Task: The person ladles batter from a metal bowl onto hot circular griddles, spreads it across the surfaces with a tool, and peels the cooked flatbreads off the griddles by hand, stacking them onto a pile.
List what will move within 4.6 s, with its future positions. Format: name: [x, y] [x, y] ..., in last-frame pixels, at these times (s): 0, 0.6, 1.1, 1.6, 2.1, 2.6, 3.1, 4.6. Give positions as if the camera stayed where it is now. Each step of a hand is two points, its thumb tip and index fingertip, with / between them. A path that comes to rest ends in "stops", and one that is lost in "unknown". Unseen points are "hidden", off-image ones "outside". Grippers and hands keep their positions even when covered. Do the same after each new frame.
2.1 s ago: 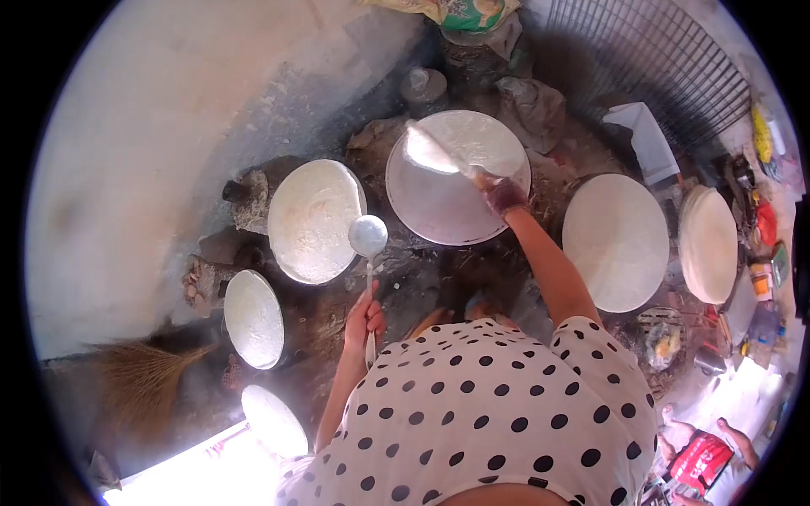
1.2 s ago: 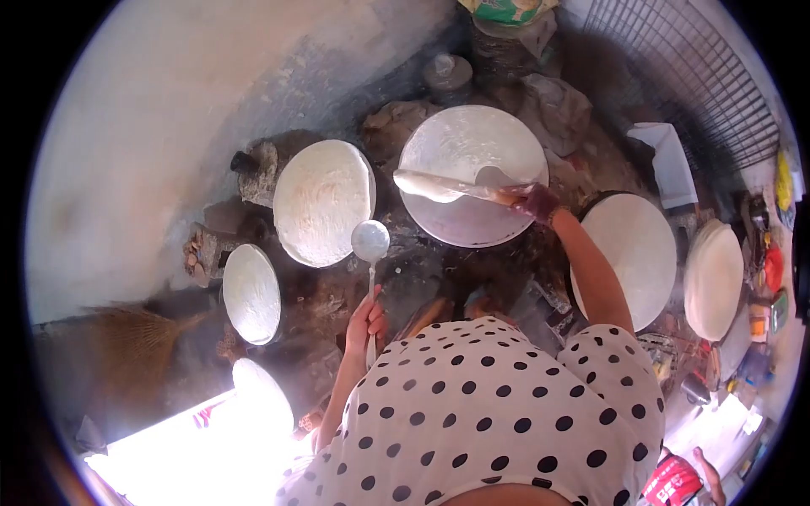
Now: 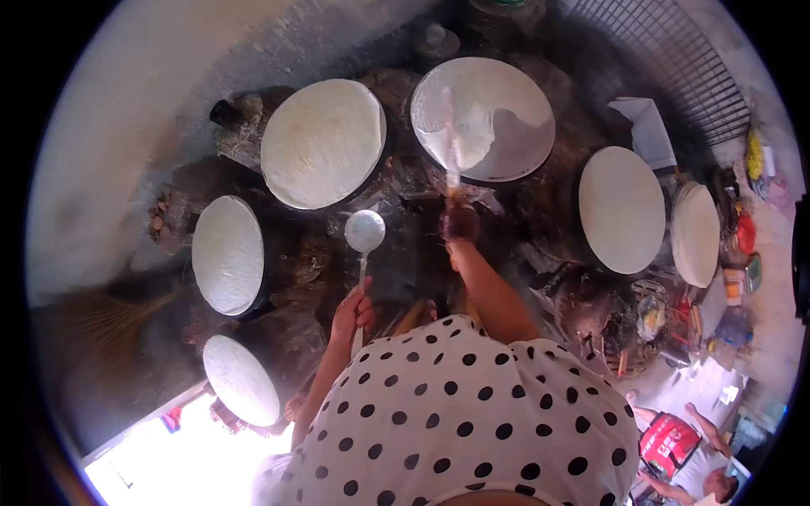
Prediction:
metal ladle: [363, 256] [328, 270] [361, 257] [428, 239] [442, 230] [431, 236] [459, 170] [339, 283]
long flat batter spreader: [452, 164] [492, 188] [518, 179] [532, 152] [531, 121] [549, 160] [522, 161] [447, 210]
left hand: [358, 289]/[369, 281] [323, 306]/[333, 296] [352, 294]/[364, 284] [417, 276]/[428, 267] [435, 272]/[444, 259] [423, 276]/[431, 266] [457, 192]/[459, 203] [330, 310]/[343, 300]
right hand: [446, 201]/[445, 207] [485, 211]/[485, 223] [507, 216]/[511, 217] [537, 193]/[536, 198] [555, 158]/[551, 158] [543, 191]/[542, 183] [545, 202]/[541, 191] [487, 251]/[490, 240]

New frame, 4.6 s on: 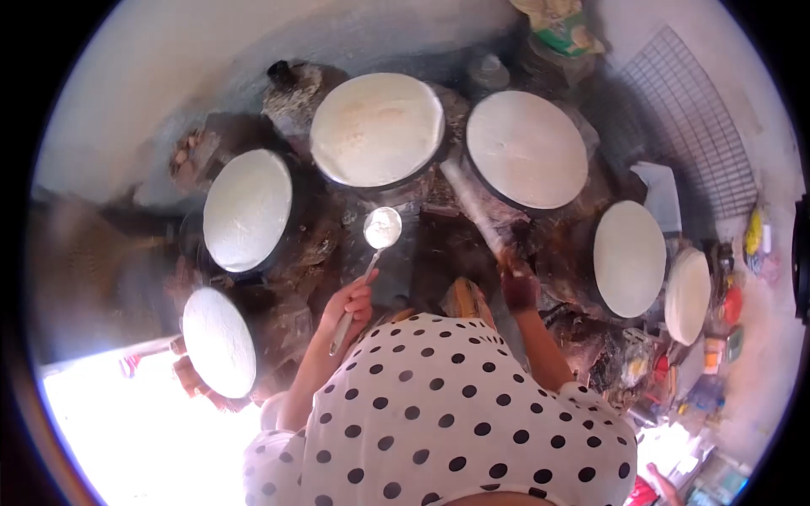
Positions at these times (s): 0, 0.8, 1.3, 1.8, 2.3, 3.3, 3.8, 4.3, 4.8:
metal ladle: [376, 256] [296, 232] [249, 244] [346, 238] [552, 261] [413, 483] [362, 450] [340, 467] outside
long flat batter spreader: [482, 220] [433, 80] [440, 39] [633, 195] [719, 279] [440, 377] [370, 445] [363, 458] [316, 500]
thin round flatbread: [376, 129] [380, 132] [374, 103] [542, 213] [734, 309] hidden hidden hidden hidden
left hand: [360, 281]/[375, 274] [301, 269]/[307, 256] [267, 287]/[271, 268] [335, 267]/[347, 256] [535, 289]/[541, 281] [443, 493]/[436, 483] [372, 454]/[372, 451] [352, 470]/[349, 463] outside
right hand: [510, 266]/[514, 257] [433, 101]/[452, 105] [435, 68]/[442, 75] [586, 255]/[594, 244] [726, 310]/[727, 309] [497, 384]/[485, 377] [380, 437]/[374, 432] [385, 459]/[374, 451] [343, 489]/[329, 492]

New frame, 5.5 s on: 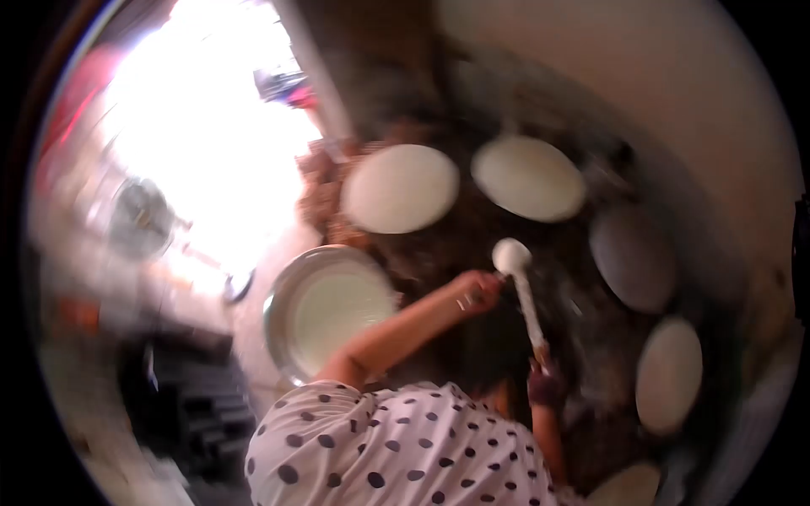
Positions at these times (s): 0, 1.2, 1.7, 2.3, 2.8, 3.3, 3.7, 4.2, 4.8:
metal ladle: [497, 273] [657, 229] [607, 204] [566, 228] [568, 251] [563, 255] [567, 253] [543, 262] [533, 286]
long flat batter spreader: [530, 316] [655, 283] [649, 273] [661, 275] [662, 265] [660, 258] [657, 253] [642, 248] [626, 273]
left hand: [490, 276]/[499, 274] [646, 238]/[649, 233] [592, 218]/[596, 219] [548, 246]/[555, 245] [554, 272]/[561, 270] [549, 280]/[556, 278] [556, 276]/[563, 274] [531, 284]/[536, 281] [525, 311]/[529, 305]
right hand: [534, 363]/[544, 348] [641, 300]/[639, 305] [640, 292]/[634, 297] [652, 293]/[654, 291] [662, 284]/[662, 282] [657, 281]/[658, 280] [656, 276]/[657, 273] [653, 276]/[656, 272] [647, 291]/[643, 282]

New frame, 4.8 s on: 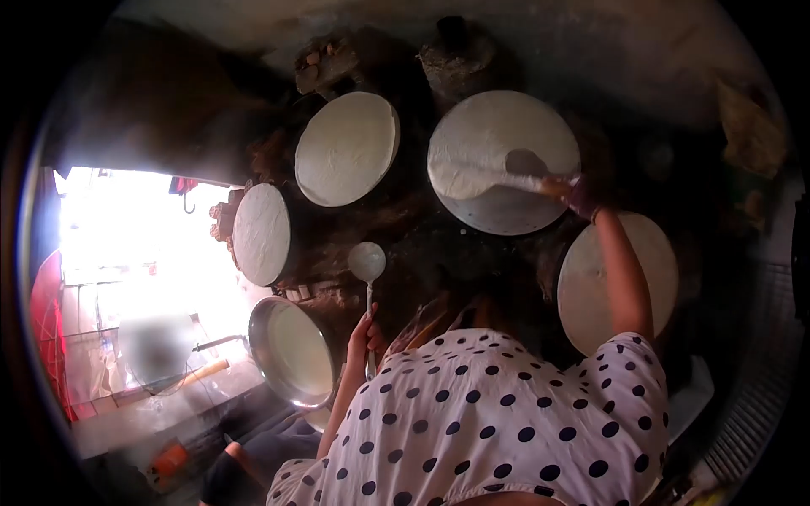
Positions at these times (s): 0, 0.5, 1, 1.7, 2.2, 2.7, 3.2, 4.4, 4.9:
metal ladle: [368, 286] [361, 280] [326, 297] [336, 292] [371, 271] [378, 262] [379, 267] [454, 201] [406, 274]
long flat batter spreader: [513, 181] [527, 167] [456, 217] [449, 229] [493, 225] [525, 180] [538, 216] [514, 212] [496, 217]
left hand: [367, 318]/[374, 305] [356, 307]/[365, 296] [321, 326]/[329, 316] [326, 319]/[337, 310] [356, 302]/[369, 291] [362, 294]/[374, 286] [361, 297]/[374, 289] [451, 215]/[465, 211] [396, 298]/[409, 291]
right hand: [550, 191]/[544, 179] [533, 224]/[538, 204] [447, 225]/[445, 233] [449, 256]/[446, 264] [505, 257]/[505, 259] [527, 218]/[536, 212] [537, 239]/[541, 237] [522, 256]/[522, 249] [518, 259]/[526, 247]

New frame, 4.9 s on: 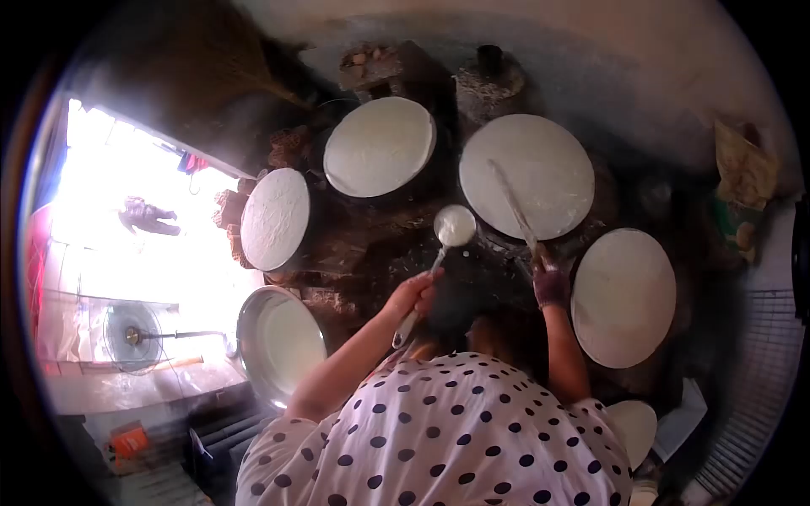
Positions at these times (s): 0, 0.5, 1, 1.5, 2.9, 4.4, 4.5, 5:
metal ladle: [440, 254] [463, 320] [536, 445] [526, 435] [395, 394] [292, 265] [298, 263] [374, 310]
long flat batter spreader: [520, 219] [479, 352] [534, 451] [535, 412] [563, 403] [342, 91] [383, 61] hidden
thin round flatbread: [378, 147] [378, 147] [378, 147] [378, 147] [378, 147] [366, 116] [380, 105] [722, 244]
left hand: [428, 276]/[440, 271] [417, 347]/[436, 340] [496, 449]/[507, 446] [487, 456]/[499, 445] [387, 432]/[399, 416] [294, 296]/[303, 284] [298, 294]/[308, 282] [348, 340]/[365, 334]
right hand: [538, 257]/[544, 249] [481, 397]/[487, 391] [501, 477]/[505, 467] [541, 439]/[546, 434] [532, 432]/[529, 431] [360, 109]/[376, 109] [388, 92]/[408, 92] [785, 309]/[777, 318]

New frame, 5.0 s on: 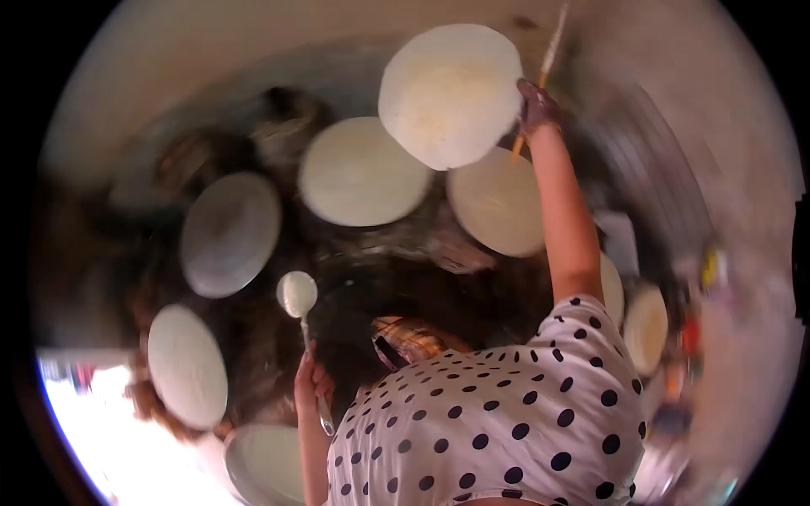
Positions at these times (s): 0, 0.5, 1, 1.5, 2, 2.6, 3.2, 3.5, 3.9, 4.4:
metal ladle: [304, 321] [445, 276] [525, 286] [425, 390] [296, 471] [273, 466] [284, 461] outside outside [259, 481]
long flat batter spreader: [543, 76] [662, 323] [624, 348] [523, 260] [297, 438] [292, 446] [301, 444] [299, 476] outside [271, 438]
thin round flatbread: [451, 96] [647, 259] [628, 303] [618, 297] hidden hidden hidden hidden hidden hidden
left hand: [308, 359]/[314, 345] [428, 300]/[437, 294] [517, 306]/[521, 300] [429, 410]/[432, 396] [307, 475]/[306, 471] [283, 473]/[284, 468] [299, 466]/[295, 460] outside outside [282, 488]/[275, 478]
right hand: [521, 79]/[522, 88] [657, 309]/[655, 305] [611, 332]/[607, 334] [514, 287]/[510, 296] [324, 433]/[309, 427] [309, 439]/[298, 439] [319, 432]/[304, 435] [318, 454]/[303, 460] [278, 484]/[267, 491] [301, 415]/[281, 422]

